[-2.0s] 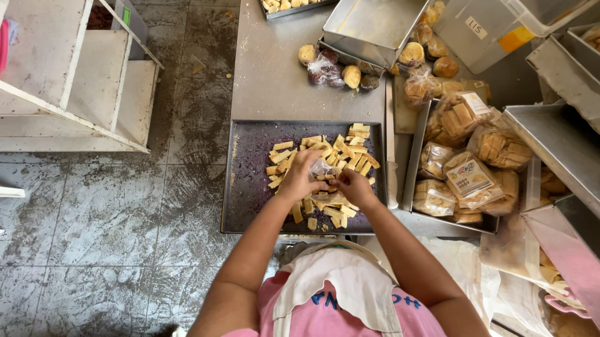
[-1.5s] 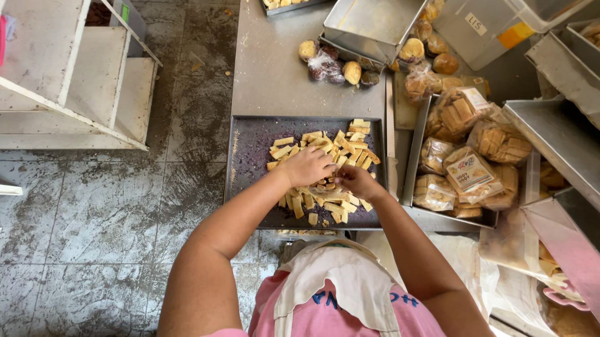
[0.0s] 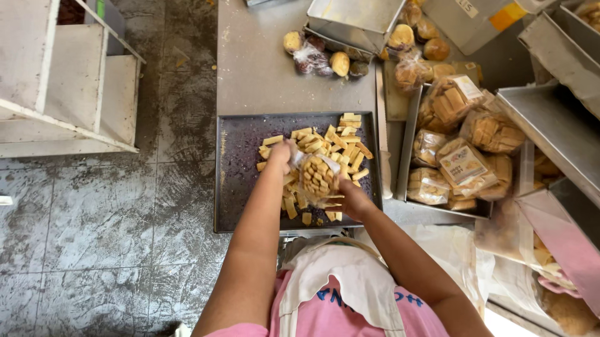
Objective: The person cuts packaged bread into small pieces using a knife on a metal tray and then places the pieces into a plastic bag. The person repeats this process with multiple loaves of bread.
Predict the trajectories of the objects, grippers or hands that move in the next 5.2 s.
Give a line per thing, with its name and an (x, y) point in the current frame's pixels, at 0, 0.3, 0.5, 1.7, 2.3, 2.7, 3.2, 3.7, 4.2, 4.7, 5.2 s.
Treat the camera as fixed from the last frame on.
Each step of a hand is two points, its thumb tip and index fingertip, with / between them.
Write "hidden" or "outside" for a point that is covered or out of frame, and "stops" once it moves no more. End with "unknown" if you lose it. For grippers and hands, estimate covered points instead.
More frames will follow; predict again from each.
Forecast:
clear plastic bag of bread sticks: (318, 176) (317, 169) (320, 158) (499, 233) (514, 289) hidden hidden hidden hidden hidden hidden
labelled plastic bag of bread sticks: (465, 168) (465, 168) (465, 168) (465, 168) (465, 168) (465, 168) (467, 168) (425, 153) (303, 178) stops
long serrated knife with white handle: (382, 137) (382, 137) (382, 137) (382, 137) (382, 137) (382, 137) (382, 137) (382, 137) (381, 129) (380, 133) (384, 122)
left hand: (291, 144)/(295, 147) (309, 139)/(312, 146) (315, 136)/(316, 145) (295, 175)/(280, 151) (309, 180)/(303, 153) (314, 186)/(307, 165) (475, 189)/(511, 182) (409, 149)/(409, 143) (288, 178)/(291, 169) (305, 181)/(299, 168) (301, 178)/(294, 173)
right hand: (342, 177)/(334, 186) (339, 155)/(332, 156) (327, 148)/(326, 135) (529, 265)/(544, 263) (514, 295)/(524, 295) (460, 256)/(460, 255) (451, 261)/(448, 259) (427, 206)/(427, 196) (369, 162)/(369, 144) (374, 160)/(388, 156) (384, 148)/(399, 152)

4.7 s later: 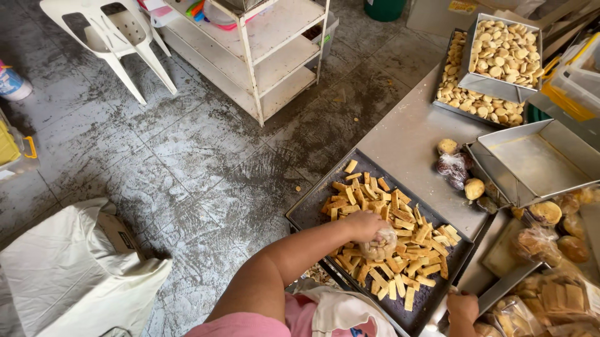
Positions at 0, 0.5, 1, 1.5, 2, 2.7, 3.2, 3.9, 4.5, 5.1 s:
labelled plastic bag of bread sticks: (379, 242) (380, 242) (382, 243) (410, 206) (408, 210) (420, 248) (384, 222) (380, 232) (394, 238) (390, 241)
long serrated knife with white handle: (469, 267) (480, 262) (456, 272) (434, 231) (407, 245) (414, 225) (477, 264) (465, 263) stops
left hand: (381, 243)/(384, 230) (381, 238)/(378, 230) (385, 244)/(375, 242) (410, 194)/(409, 200) (411, 200)/(409, 207) (419, 237)/(417, 243) (389, 211)/(387, 216) (382, 201)/(386, 209) (391, 206)/(396, 216) (397, 215)/(394, 217)
right hand: (448, 283)/(463, 292) (467, 281)/(477, 298) (433, 291)/(442, 291) (421, 303)/(431, 294) (405, 317)/(417, 312) (409, 289)/(414, 289) (449, 299)/(476, 293) (391, 245)/(395, 243) (413, 260)/(418, 258) (400, 246)/(402, 251)

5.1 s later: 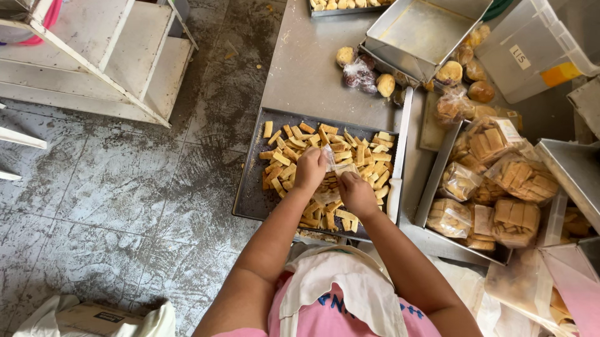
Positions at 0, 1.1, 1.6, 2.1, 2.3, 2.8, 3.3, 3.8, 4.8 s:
labelled plastic bag of bread sticks: (333, 175) (333, 172) (327, 170) (326, 195) (330, 197) (323, 196) (408, 197) (530, 329) (476, 313)
pile of toasted bread sticks: (328, 174) (328, 174) (328, 174) (328, 174) (328, 174) (328, 174) (328, 174) (336, 167) (347, 175)
left hand: (324, 152)/(322, 155) (279, 156)/(285, 158) (276, 151)/(282, 154) (291, 168)/(296, 174) (303, 182)/(304, 186) (324, 181)/(323, 182) (376, 182)/(380, 168) (328, 205)/(333, 185) (332, 203)/(335, 190)
right hand: (339, 180)/(343, 182) (375, 175)/(370, 175) (341, 183)/(342, 182) (336, 213)/(339, 187) (332, 225)/(338, 188) (324, 207)/(329, 181) (422, 216)/(415, 190) outside/(537, 332) (490, 324)/(466, 316)

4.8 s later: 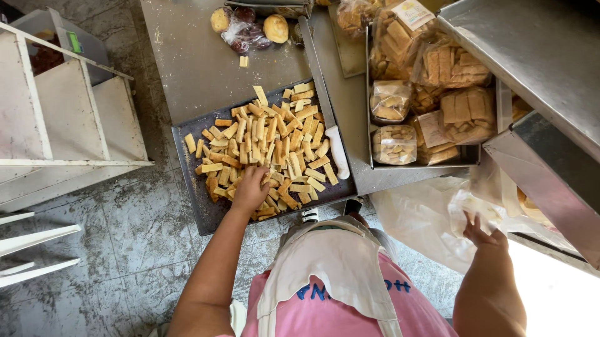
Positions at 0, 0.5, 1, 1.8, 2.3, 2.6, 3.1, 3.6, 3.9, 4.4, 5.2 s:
small clear bag of bread sticks: (390, 100) (390, 100) (390, 100) (390, 100) (390, 100) (390, 100) (390, 100) (390, 100) (390, 100) (401, 111) (239, 147)
long serrated knife with white handle: (325, 103) (325, 103) (325, 103) (325, 103) (325, 103) (325, 103) (316, 111) (310, 101) (318, 82) (331, 117) (299, 170)
pile of toasted bread sticks: (263, 153) (271, 147) (271, 147) (246, 159) (242, 160) (241, 161) (243, 166) (252, 158) stops
small handful of bread pieces: (257, 174) (386, 193) (514, 237) hidden hidden hidden hidden hidden hidden hidden hidden
left hand: (268, 184)/(267, 170) (381, 204)/(392, 190) (383, 194)/(393, 182) (261, 163)/(246, 144) (230, 196)/(220, 175) (227, 201)/(217, 180) (226, 128)/(219, 115) (309, 78)/(310, 66) (349, 103)/(352, 91) (401, 109)/(401, 103) (228, 146)/(234, 147)
right hand: (492, 218)/(468, 219) (480, 216)/(460, 202) (531, 228)/(524, 222) (431, 191)/(422, 190) (313, 139)/(315, 134) (289, 151)/(289, 133) (315, 151)/(315, 126) (317, 153)/(327, 131) (332, 151)/(340, 136) (337, 170)/(346, 148) (347, 215)/(351, 207)

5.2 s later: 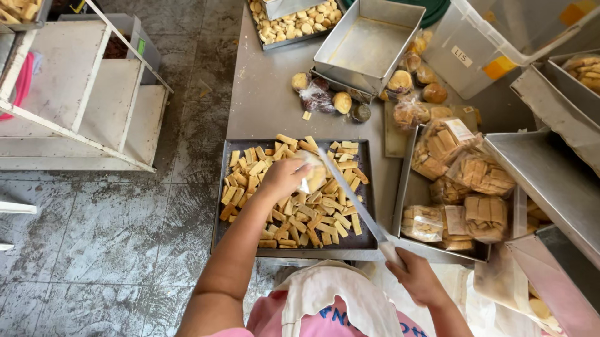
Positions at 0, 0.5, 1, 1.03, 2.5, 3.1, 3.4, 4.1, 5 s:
small clear bag of bread sticks: (310, 172) (300, 174) (311, 174) (310, 174) (301, 190) (312, 166) (315, 171) (292, 173) (307, 166)
long serrated knife with white handle: (361, 208) (322, 217) (309, 183) (308, 186) (365, 166) stops
left hand: (309, 167)/(309, 170) (281, 168)/(286, 173) (292, 171)/(298, 177) (288, 169)/(296, 175) (289, 172)/(290, 177) (290, 140)/(296, 142) (301, 140)/(304, 147) (260, 166)/(267, 162) (277, 185)/(274, 173)
right hand: (387, 262)/(388, 257) (346, 254)/(339, 261) (325, 220)/(325, 238) (326, 223)/(326, 241) (306, 200)/(311, 203) (335, 189)/(332, 189) (328, 159)/(327, 155) (305, 173)/(313, 170) (335, 159)/(340, 160)

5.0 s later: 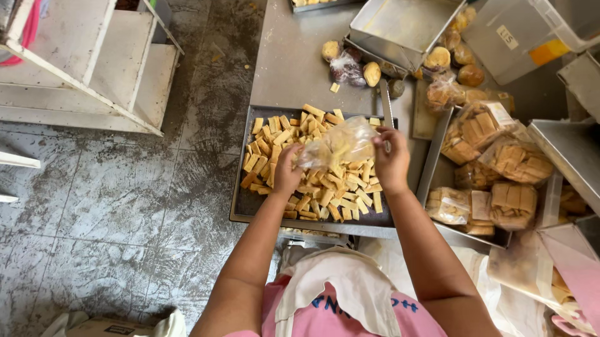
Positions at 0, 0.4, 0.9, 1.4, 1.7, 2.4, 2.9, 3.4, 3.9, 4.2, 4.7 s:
small clear bag of bread sticks: (339, 145) (432, 192) outside (469, 288) hidden hidden hidden hidden hidden hidden hidden
small clear bag of bread sticks: (448, 206) (448, 206) (448, 206) (448, 206) (448, 206) (466, 216) (354, 155) (338, 142) (344, 145) (328, 155) (357, 170)
long serrated knife with white handle: (390, 136) (390, 136) (390, 136) (390, 136) (390, 136) (390, 136) (402, 168) (354, 175) (353, 170) (403, 195) (426, 153)
left hand: (306, 162)/(304, 149) (338, 170)/(327, 144) (337, 174)/(335, 147) (359, 196)/(356, 166) (395, 199)/(395, 174) (458, 219)/(455, 218) (348, 150)/(347, 156) (329, 135)/(329, 142) (334, 142)/(338, 146) (323, 147)/(327, 151) (359, 172)/(354, 172)
right hand: (377, 139)/(382, 140) (473, 214)/(460, 201) outside (485, 291)/(489, 293) (499, 293)/(503, 293) (410, 243)/(411, 230) (401, 202)/(412, 185) (385, 249)/(390, 236) (374, 238)/(381, 228) (404, 234)/(415, 226) (370, 190)/(389, 169)

